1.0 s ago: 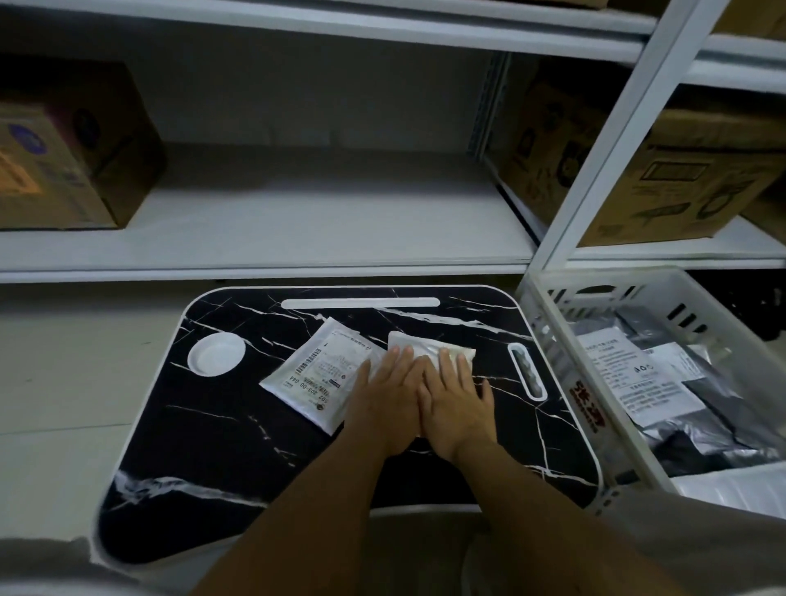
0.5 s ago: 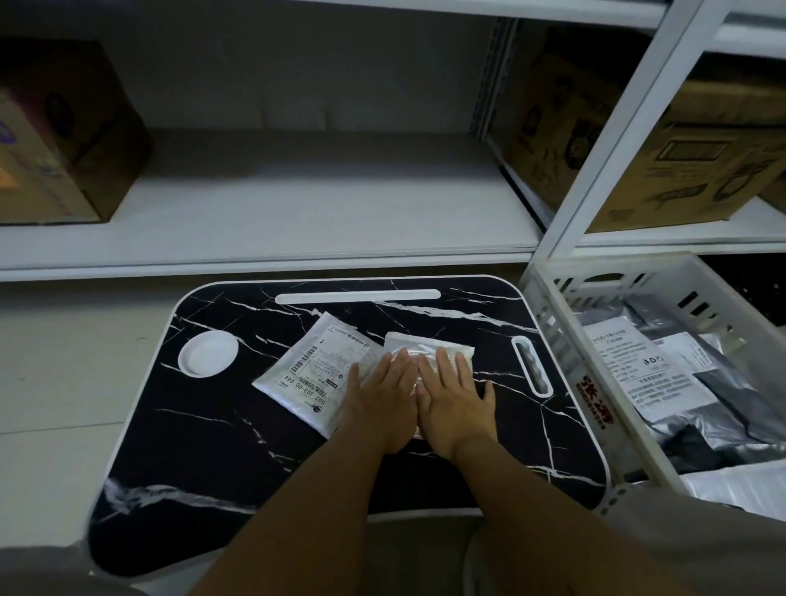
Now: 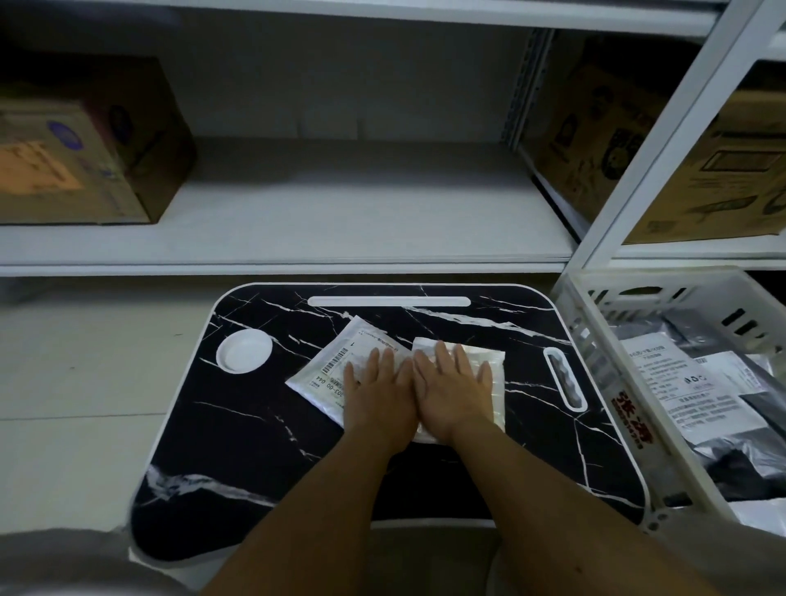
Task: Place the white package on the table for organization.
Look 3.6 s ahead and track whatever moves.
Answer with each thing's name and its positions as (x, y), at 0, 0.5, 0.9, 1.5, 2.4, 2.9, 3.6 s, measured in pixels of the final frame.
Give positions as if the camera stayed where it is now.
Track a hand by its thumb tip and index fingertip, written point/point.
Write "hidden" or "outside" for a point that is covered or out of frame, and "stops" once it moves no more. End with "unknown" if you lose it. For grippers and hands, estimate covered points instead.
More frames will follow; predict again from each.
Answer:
white package with printed label: (348, 372) (328, 382) (334, 376) (340, 387) (326, 392) (378, 364) (460, 384)
left hand: (412, 391)/(405, 348) (338, 363)/(332, 335) (323, 395)/(317, 353) (332, 370)/(334, 333) (293, 393)/(279, 379) (335, 363)/(327, 360) (461, 380)/(462, 343)
right hand: (416, 367)/(416, 345) (389, 356)/(390, 321) (321, 393)/(334, 359) (327, 365)/(334, 337) (335, 398)/(363, 371) (393, 362)/(398, 342) (463, 375)/(470, 346)

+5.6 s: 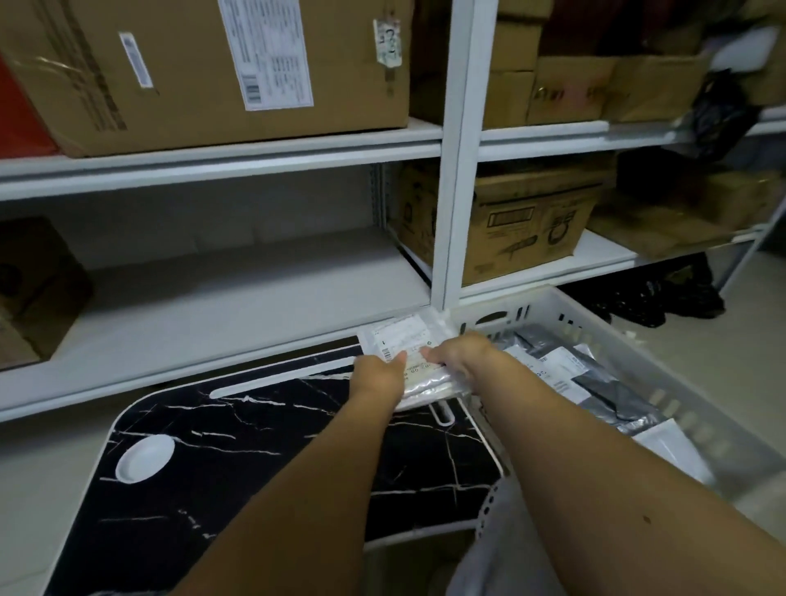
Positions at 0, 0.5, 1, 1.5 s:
white package with printed label: (407, 353) (551, 357) (574, 413) (550, 408)
plain shiny white package: (419, 372) (556, 374) (574, 430) hidden
right hand: (419, 347)/(453, 351) (575, 357)/(587, 370) (597, 432)/(592, 432) (547, 411)/(549, 385)

